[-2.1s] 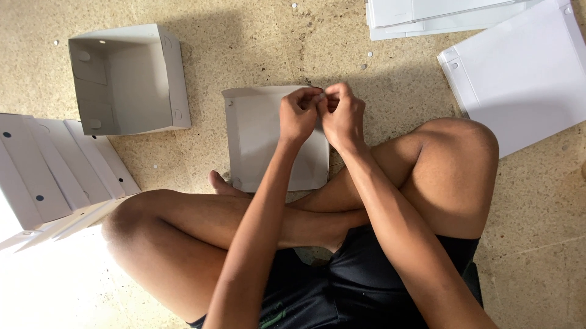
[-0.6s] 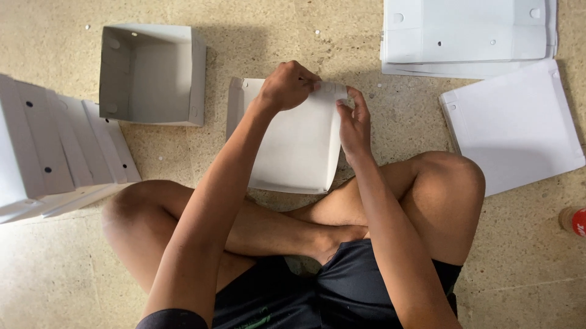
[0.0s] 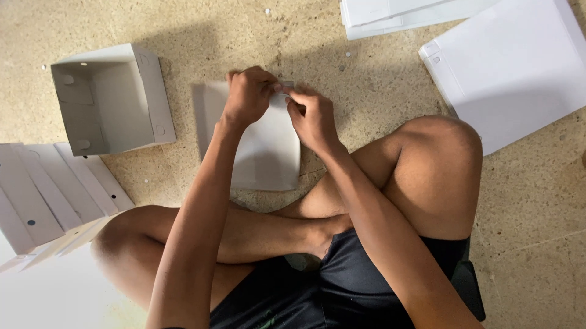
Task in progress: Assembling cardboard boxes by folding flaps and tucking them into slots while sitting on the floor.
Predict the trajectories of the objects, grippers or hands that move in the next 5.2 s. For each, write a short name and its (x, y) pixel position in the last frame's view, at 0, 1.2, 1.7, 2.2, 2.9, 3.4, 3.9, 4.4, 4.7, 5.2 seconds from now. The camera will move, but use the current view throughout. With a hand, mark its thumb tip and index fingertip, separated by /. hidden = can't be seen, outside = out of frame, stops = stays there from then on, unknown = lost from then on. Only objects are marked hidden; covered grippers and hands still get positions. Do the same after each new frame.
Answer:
shallow white cardboard box lid: (251, 136) (212, 122) (223, 124) (220, 124) (223, 128) (222, 129) (211, 125) (205, 125) (207, 125) (212, 128)
left hand: (277, 85)/(278, 88) (278, 139)/(268, 134) (282, 148)/(275, 136) (276, 144)/(274, 137) (267, 137)/(275, 138) (273, 143)/(275, 137) (268, 137)/(266, 128) (264, 139)/(261, 131) (266, 140)/(264, 128) (264, 138)/(263, 135)
right hand: (289, 101)/(283, 91) (263, 139)/(264, 135) (283, 133)/(284, 130) (282, 129)/(285, 122) (287, 135)/(294, 114) (285, 136)/(292, 115) (276, 130)/(281, 109) (271, 133)/(278, 108) (275, 132)/(276, 115) (276, 134)/(282, 113)

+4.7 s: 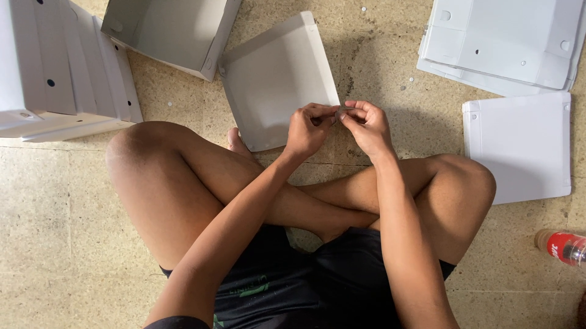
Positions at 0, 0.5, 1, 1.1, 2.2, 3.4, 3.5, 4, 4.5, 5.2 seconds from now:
shallow white cardboard box lid: (279, 82) (279, 88) (281, 86) (280, 85) (283, 83) (280, 91) (280, 93) (275, 95) (273, 97) (277, 97)
left hand: (332, 120)/(336, 109) (327, 119)/(329, 115) (330, 118)/(334, 113) (330, 117)/(332, 112) (337, 118)/(335, 107) (332, 121)/(332, 121) (332, 122)/(334, 120) (330, 120)/(329, 116) (324, 122)/(324, 125) (309, 117)/(306, 102)
right hand: (340, 118)/(344, 103) (339, 120)/(347, 104) (338, 118)/(346, 104) (336, 117)/(345, 104) (340, 114)/(347, 98) (338, 119)/(343, 106) (338, 117)/(344, 104) (340, 116)/(340, 104) (331, 126)/(332, 115) (334, 126)/(337, 130)

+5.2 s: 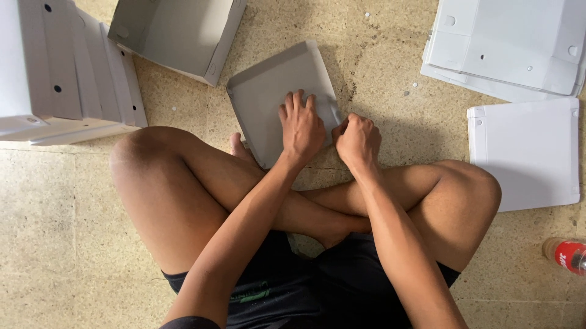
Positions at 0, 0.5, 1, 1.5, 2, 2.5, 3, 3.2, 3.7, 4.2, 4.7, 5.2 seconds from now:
shallow white cardboard box lid: (283, 101) (311, 112) (304, 124) (306, 122) (312, 128) (308, 127) (309, 120) (308, 124) (306, 121) (308, 120) (306, 121) (310, 127)
left hand: (315, 120)/(312, 105) (316, 137)/(334, 123) (353, 84)/(359, 82) (359, 80)/(360, 81) (357, 100)/(367, 100) (357, 86)/(365, 90) (359, 85)/(365, 93) (365, 100)/(364, 101) (356, 97)/(360, 95) (357, 104)/(359, 97) (354, 103)/(359, 99) (346, 107)/(351, 97)
right hand: (340, 129)/(343, 133) (361, 112)/(371, 96) (361, 113)/(361, 103) (364, 107)/(363, 96) (362, 108)/(362, 101) (365, 109)/(369, 102) (368, 108)/(366, 106) (366, 104)/(363, 107) (367, 100)/(365, 102) (365, 101)/(365, 100) (362, 105)/(364, 101) (364, 106)/(365, 105)

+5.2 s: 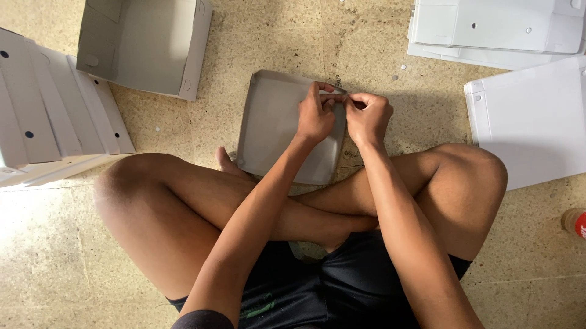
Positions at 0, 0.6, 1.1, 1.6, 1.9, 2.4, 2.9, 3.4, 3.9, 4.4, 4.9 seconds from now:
shallow white cardboard box lid: (292, 128) (295, 128) (297, 132) (295, 139) (305, 112) (311, 97) (311, 84) (394, 31) (280, 80) (296, 107) (300, 95)
deep white cardboard box base: (144, 42) (144, 42) (144, 42) (144, 42) (144, 42) (144, 42) (138, 37) (253, 108) (307, 112) (297, 128) (294, 129)
left hand: (327, 101)/(330, 90) (259, 84)/(259, 61) (258, 83)/(267, 78) (258, 115)/(239, 89) (271, 126)/(251, 103) (270, 150)/(255, 99) (197, 92)/(180, 76) (287, 139)/(255, 94) (263, 137)/(255, 127) (247, 137)/(236, 121) (258, 145)/(246, 126)
right hand: (345, 98)/(347, 96) (352, 102)/(353, 92) (352, 102)/(342, 92) (333, 123)/(363, 95) (310, 151)/(355, 95) (330, 146)/(358, 88) (339, 119)/(360, 107) (440, 57)/(441, 27) (317, 108)/(293, 89) (333, 142)/(326, 128) (320, 150)/(314, 131)

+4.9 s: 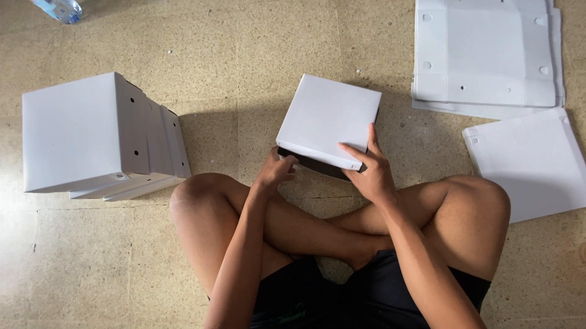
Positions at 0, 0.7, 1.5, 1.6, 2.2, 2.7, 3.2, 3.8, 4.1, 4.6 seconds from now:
shallow white cardboard box lid: (330, 121) (336, 119) (332, 113) (327, 112) (323, 110) (324, 111) (321, 115) (325, 119) (327, 150) (329, 139)
deep white cardboard box base: (322, 151) (329, 147) (327, 139) (324, 138) (320, 135) (322, 135) (323, 134) (328, 132) (327, 164) (329, 151)
left hand: (294, 161)/(283, 151) (306, 158)/(288, 117) (292, 148)/(283, 117) (293, 149)/(281, 120) (308, 158)/(290, 115) (312, 156)/(293, 117) (318, 152)/(290, 121) (325, 156)/(315, 137) (310, 133)/(302, 113) (312, 116)/(296, 106)
right hand: (344, 166)/(340, 146) (339, 169)/(341, 146) (345, 162)/(354, 133) (345, 164)/(352, 135) (343, 163)/(343, 139) (345, 160)/(343, 132) (339, 169)/(335, 144) (360, 135)/(385, 117) (362, 134)/(372, 121) (365, 116)/(363, 111)

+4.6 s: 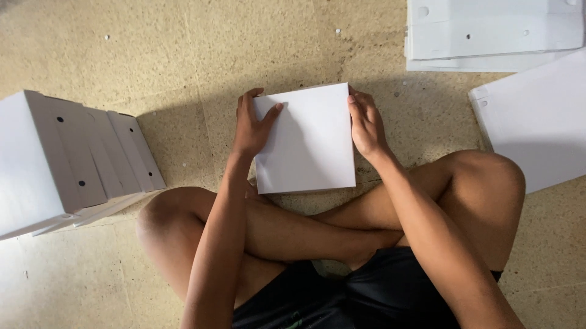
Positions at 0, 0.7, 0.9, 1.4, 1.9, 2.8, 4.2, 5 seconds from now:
shallow white cardboard box lid: (304, 138) (293, 139) (290, 136) (231, 140) outside outside hidden hidden
deep white cardboard box base: (305, 157) (297, 157) (296, 152) (256, 137) hidden hidden hidden hidden
left hand: (281, 107)/(261, 93) (255, 114)/(243, 112) (249, 107)/(244, 118) (200, 124)/(191, 118) outside (107, 250)/(81, 239) (442, 91)/(460, 70) (477, 137)/(514, 128)
right hand: (345, 102)/(344, 90) (333, 106)/(342, 95) (326, 108)/(338, 101) (287, 131)/(284, 114) outside/(123, 285) (105, 243)/(112, 192) (522, 77)/(507, 73) (501, 152)/(522, 128)

